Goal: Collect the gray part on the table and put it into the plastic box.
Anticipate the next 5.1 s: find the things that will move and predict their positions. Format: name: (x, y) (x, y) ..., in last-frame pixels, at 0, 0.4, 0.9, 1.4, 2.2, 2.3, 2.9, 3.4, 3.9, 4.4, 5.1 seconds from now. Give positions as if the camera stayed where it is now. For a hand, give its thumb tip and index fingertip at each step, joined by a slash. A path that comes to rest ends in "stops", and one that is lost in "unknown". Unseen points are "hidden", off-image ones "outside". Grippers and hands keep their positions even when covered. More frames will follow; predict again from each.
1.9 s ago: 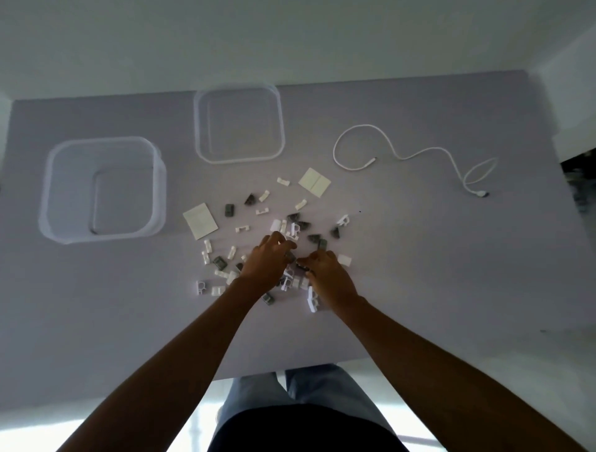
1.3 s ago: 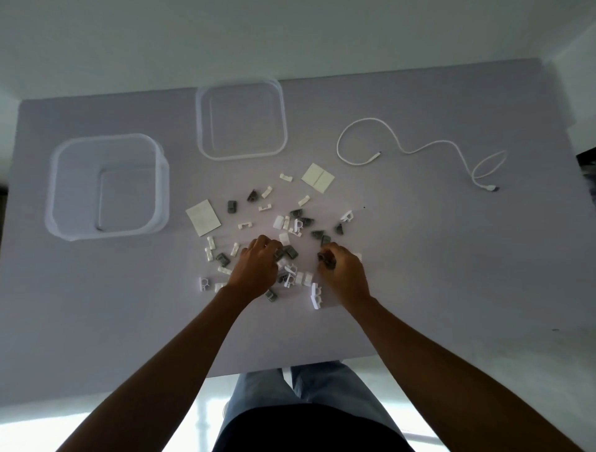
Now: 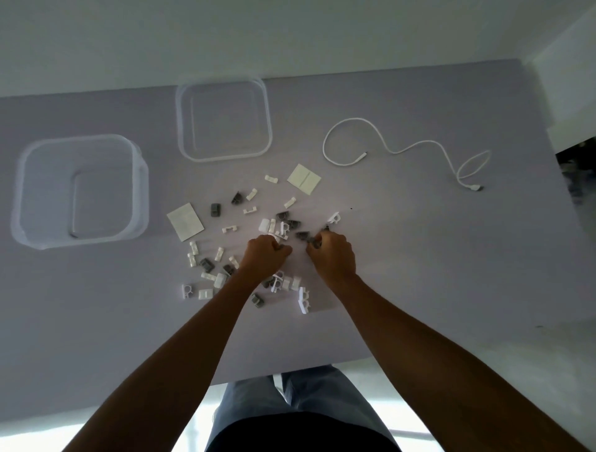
bunch of gray plastic clips: hidden (272, 226) (269, 232) (268, 222) (268, 205) (269, 202) (297, 225) (250, 208) (181, 205) (193, 218) (200, 208)
bunch of gray plastic clips: (315, 242) (337, 242) (328, 228) (324, 221) (330, 230) (330, 231) (331, 235) (320, 230) (261, 198) (239, 200) (254, 200)
left hand: (285, 246)/(279, 255) (273, 220)/(275, 232) (279, 219)/(289, 218) (287, 210)/(281, 213) (282, 191)/(282, 194) (282, 187)/(283, 190) (300, 228)/(293, 216) (254, 196)/(259, 203) (185, 191)/(186, 199) (200, 194)/(198, 213) (206, 194)/(206, 206)
right hand: (311, 244)/(318, 248) (343, 236)/(336, 236) (329, 222)/(338, 231) (325, 221)/(325, 228) (322, 219)/(318, 227) (311, 224)/(312, 227) (328, 229)/(327, 237) (322, 205)/(306, 214) (249, 196)/(251, 195) (243, 200)/(240, 200) (250, 192)/(247, 195)

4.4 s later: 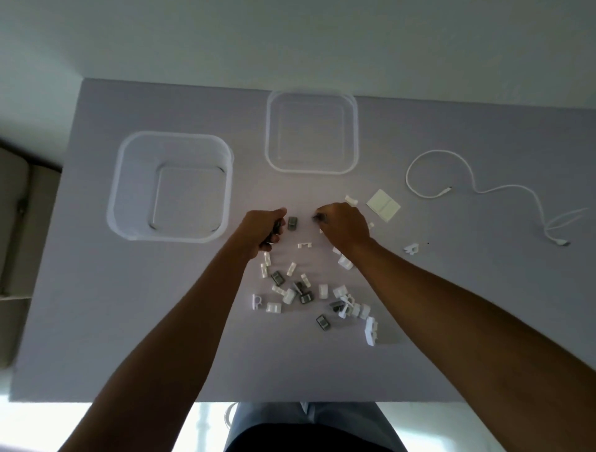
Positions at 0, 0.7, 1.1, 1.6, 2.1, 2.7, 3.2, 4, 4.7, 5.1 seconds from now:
bunch of gray plastic clips: (275, 230) (290, 225) (171, 214) (175, 214) (178, 214) (155, 241) stops
bunch of gray plastic clips: (319, 218) (349, 226) (298, 214) (204, 188) (196, 194) (172, 213) (170, 211) (168, 247) stops
left hand: (286, 208)/(282, 227) (300, 212)/(300, 225) (168, 205)/(175, 210) (173, 199)/(167, 200) (165, 208)/(161, 204) (108, 179)/(124, 176) (114, 180)/(128, 176) (111, 208)/(120, 201) (262, 284)/(280, 275) (276, 279)/(280, 276)
right hand: (322, 218)/(317, 217) (345, 218)/(341, 220) (293, 200)/(279, 201) (188, 164)/(186, 177) (187, 180)/(185, 187) (166, 198)/(166, 194) (154, 209)/(163, 199) (169, 252)/(160, 226) (324, 304)/(316, 290) (336, 315)/(335, 306)

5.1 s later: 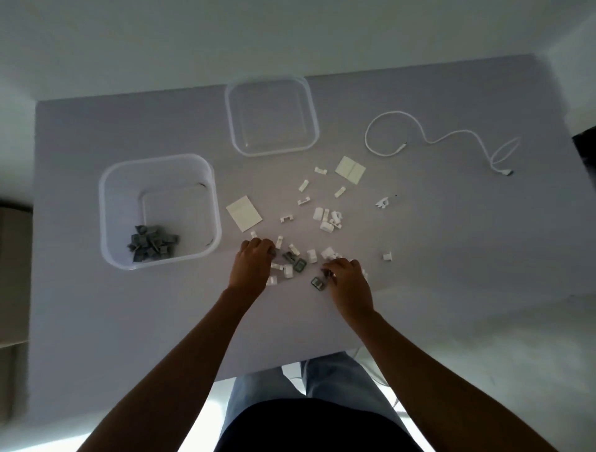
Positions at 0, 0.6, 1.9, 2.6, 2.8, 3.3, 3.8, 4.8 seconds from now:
small bunch of gray clips: (274, 253) (290, 255) (270, 250) (164, 213) (165, 223) (167, 242) (150, 246) (150, 246)
small bunch of gray clips: (323, 279) (325, 276) (301, 265) (224, 224) (176, 213) (159, 223) (132, 239) (142, 239)
left hand: (267, 254)/(271, 251) (289, 244)/(281, 258) (269, 243)/(272, 249) (168, 197)/(162, 209) (151, 205)/(152, 225) (142, 230)/(141, 238) (96, 218)/(98, 210) (96, 218)/(113, 213)
right hand: (328, 273)/(325, 266) (326, 262)/(329, 280) (301, 260)/(309, 280) (237, 222)/(217, 229) (193, 197)/(176, 212) (166, 213)/(157, 221) (146, 231)/(131, 226) (142, 234)/(146, 214)

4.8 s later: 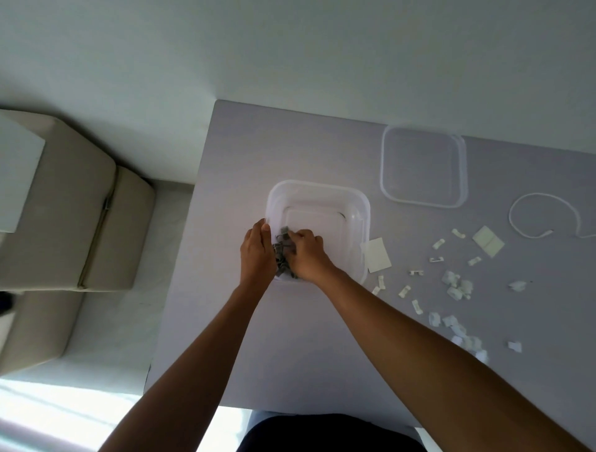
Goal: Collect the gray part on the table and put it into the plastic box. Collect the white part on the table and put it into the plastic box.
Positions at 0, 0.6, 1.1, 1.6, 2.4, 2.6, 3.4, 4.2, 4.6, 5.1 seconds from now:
small bunch of gray clips: (287, 253) (290, 265) (295, 272) stops
bunch of white plastic clips: (450, 279) (450, 279) (450, 279) (450, 279) (454, 279) (463, 279) (455, 292) (506, 291) (473, 305) (458, 319)
bunch of white plastic clips: (467, 287) (467, 287) (467, 287) (467, 287) (473, 287) (498, 288) (521, 286) (522, 326) (523, 346) (532, 344)
left hand: (263, 226)/(270, 222) (262, 236)/(268, 232) (288, 232)/(275, 218) (435, 277)/(436, 263) (452, 283)/(452, 272) (456, 282)/(465, 275) (465, 292)/(441, 291) (513, 273)/(512, 294) (485, 306)/(471, 310) (458, 327)/(458, 314)
right hand: (289, 250)/(291, 229) (296, 258)/(300, 241) (321, 256)/(319, 245) (454, 297)/(451, 291) (477, 289)/(475, 282) (504, 288)/(498, 283) (513, 287)/(523, 288) (557, 300)/(553, 322) (519, 345)/(526, 340) (526, 345)/(525, 350)

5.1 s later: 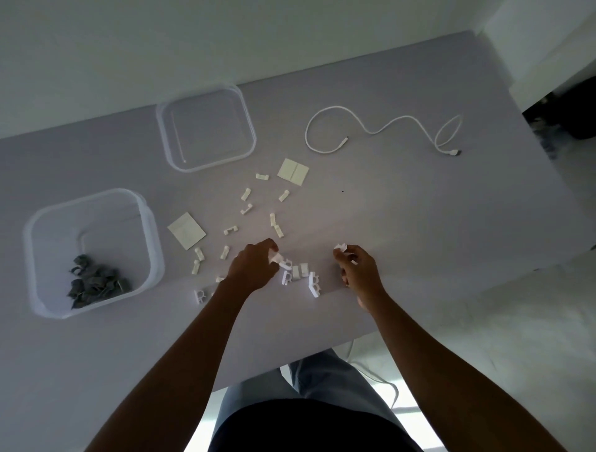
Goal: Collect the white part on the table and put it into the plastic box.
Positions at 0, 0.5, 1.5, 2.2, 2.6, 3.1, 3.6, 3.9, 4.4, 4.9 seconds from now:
bunch of white plastic clips: (275, 256) (263, 256) (258, 265) (283, 273) (284, 270) (224, 254) (68, 268) (47, 259) (80, 244) (138, 257)
bunch of white plastic clips: (342, 249) (337, 270) (315, 279) (315, 277) (315, 276) (272, 242) (135, 240) (110, 264) (129, 279) (137, 275)
left hand: (276, 264)/(276, 252) (274, 255)/(272, 260) (270, 244)/(268, 259) (289, 276)/(280, 264) (283, 268)/(276, 266) (224, 244)/(228, 252) (58, 262)/(73, 266) (36, 256)/(59, 258) (72, 241)/(84, 252) (132, 252)/(133, 257)
right hand: (335, 252)/(338, 257) (337, 263)/(328, 259) (303, 282)/(318, 272) (309, 280)/(315, 273) (311, 278)/(317, 271) (264, 229)/(264, 232) (112, 226)/(111, 234) (91, 268)/(101, 268) (129, 281)/(131, 276) (130, 240)/(119, 247)

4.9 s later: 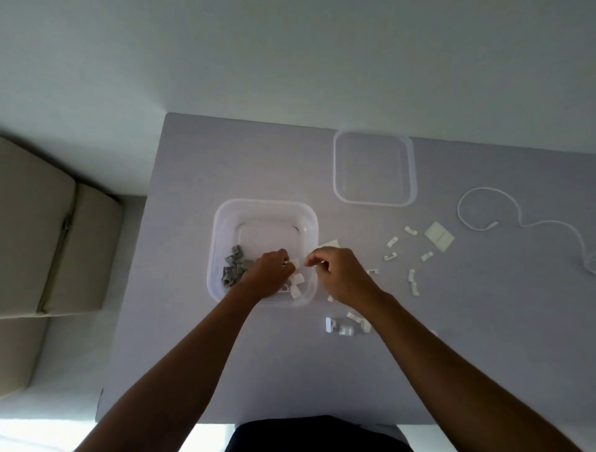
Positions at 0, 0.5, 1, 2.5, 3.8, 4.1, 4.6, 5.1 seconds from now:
bunch of white plastic clips: (292, 267) (298, 277) hidden (295, 281) stops
small bunch of white clips: (339, 328) (339, 328) (339, 328) (368, 326) (382, 315) (385, 315) (396, 312) (401, 309)
small bunch of white clips: hidden (427, 337) (427, 337) (427, 337) (434, 334) (458, 342) (427, 332) (433, 325)
left hand: (291, 263)/(285, 265) (302, 279)/(294, 266) (310, 268)/(305, 253) (392, 327)/(367, 337) (392, 313)/(386, 319) (384, 308)/(389, 318) (398, 308)/(409, 312) (407, 303)/(413, 308)
right hand: (320, 262)/(307, 264) (344, 269)/(335, 273) (364, 288)/(359, 284) (433, 345)/(447, 339) (434, 337)/(438, 340) (455, 340)/(455, 339) (431, 322)/(439, 337) (423, 317)/(425, 328)

